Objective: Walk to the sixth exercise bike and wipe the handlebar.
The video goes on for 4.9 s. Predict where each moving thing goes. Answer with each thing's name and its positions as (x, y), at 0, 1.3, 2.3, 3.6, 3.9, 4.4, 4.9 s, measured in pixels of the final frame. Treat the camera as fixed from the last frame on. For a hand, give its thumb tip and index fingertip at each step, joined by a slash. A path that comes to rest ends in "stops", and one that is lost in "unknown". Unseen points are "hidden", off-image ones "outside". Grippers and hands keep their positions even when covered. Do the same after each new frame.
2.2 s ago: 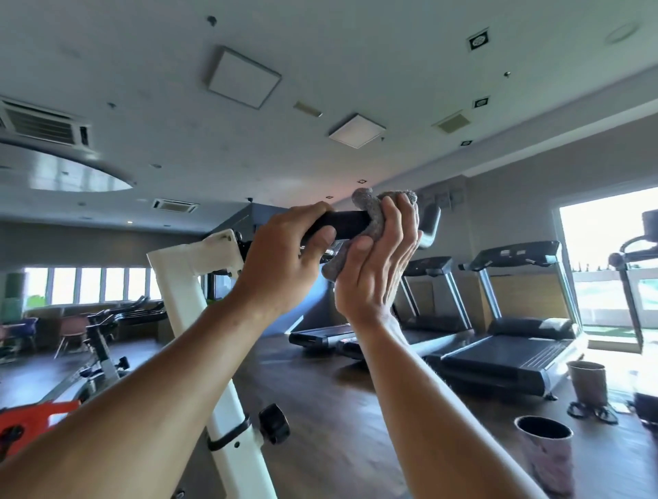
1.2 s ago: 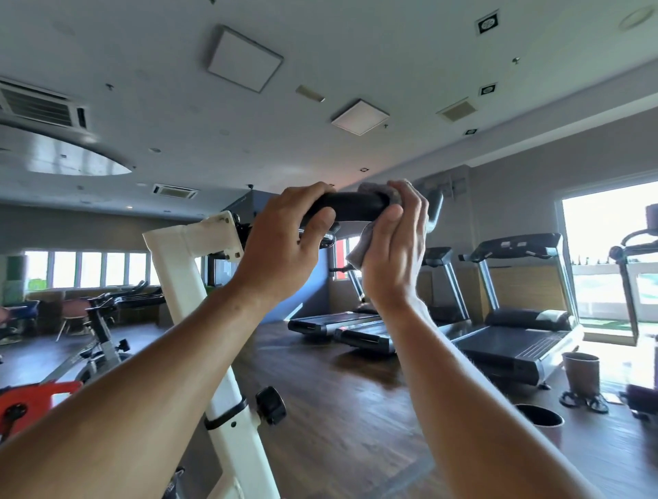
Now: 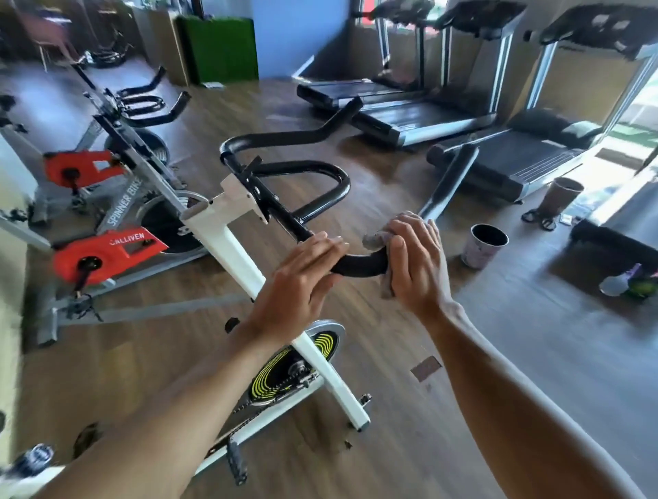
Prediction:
grey cleaning rag: (385, 252) (381, 271) (376, 248) (329, 258) (341, 250) (384, 244) (388, 250)
left hand: (336, 269)/(341, 240) (371, 231)/(354, 230) (369, 250)/(358, 245) (333, 229)/(324, 237) (346, 243)/(340, 248) (384, 244)/(371, 243) (381, 250)/(371, 237)

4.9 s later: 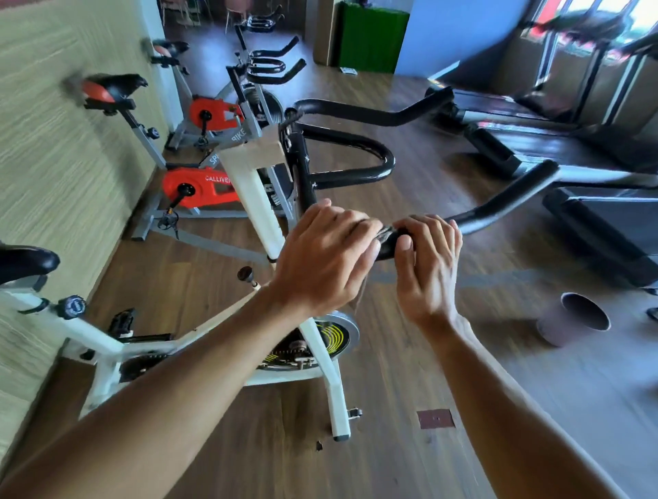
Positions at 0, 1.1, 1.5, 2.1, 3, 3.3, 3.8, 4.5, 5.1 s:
grey cleaning rag: (378, 237) (385, 237) (384, 240) (343, 241) (320, 241) (325, 235) (336, 240) (345, 217) (384, 229)
left hand: (366, 232)/(368, 218) (368, 243)/(375, 218) (368, 247)/(375, 221) (338, 248)/(332, 212) (304, 244)/(315, 200) (300, 234)/(319, 195) (316, 232)/(329, 203) (331, 211)/(338, 206) (382, 232)/(371, 228)
right hand: (410, 234)/(398, 228) (395, 252)/(396, 222) (395, 249)/(400, 220) (395, 245)/(399, 217) (394, 251)/(395, 219) (394, 251)/(395, 219) (397, 248)/(403, 220) (395, 252)/(399, 229) (408, 252)/(415, 217)

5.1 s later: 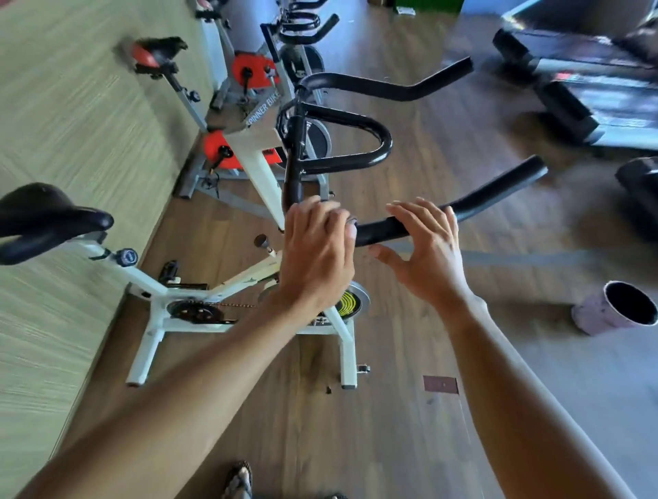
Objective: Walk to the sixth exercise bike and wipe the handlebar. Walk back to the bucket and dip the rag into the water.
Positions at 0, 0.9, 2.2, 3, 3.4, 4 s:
grey cleaning rag: (351, 222) (357, 224) (400, 227) (427, 231) (438, 377) outside
left hand: (345, 225)/(342, 219) (321, 233)/(320, 219) (359, 242)/(354, 221) (372, 253)/(377, 230) (385, 364)/(399, 347) (425, 433)/(440, 432)
right hand: (374, 244)/(389, 210) (361, 224)/(366, 217) (404, 215)/(406, 201) (432, 226)/(433, 207) (447, 378)/(450, 361) outside

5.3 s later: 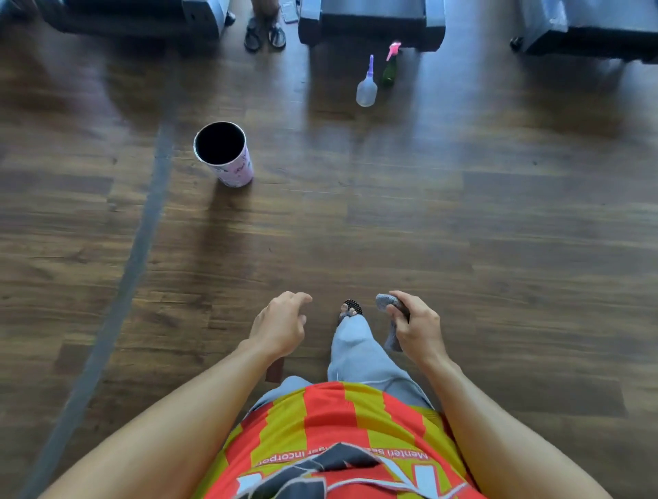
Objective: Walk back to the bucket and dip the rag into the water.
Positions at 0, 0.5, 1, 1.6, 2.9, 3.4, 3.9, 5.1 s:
grey cleaning rag: (392, 314) (386, 198) (357, 96) (345, 4) outside outside (165, 19) (224, 124)
left hand: (303, 307)/(311, 290) (311, 195)/(315, 183) (292, 87)/(297, 79) (286, 2)/outside outside outside (207, 32)/(204, 46) (223, 119)/(225, 131)
right hand: (392, 305)/(391, 291) (386, 192)/(384, 184) (357, 88)/(355, 82) outside outside outside (162, 19)/(164, 29) (221, 119)/(220, 130)

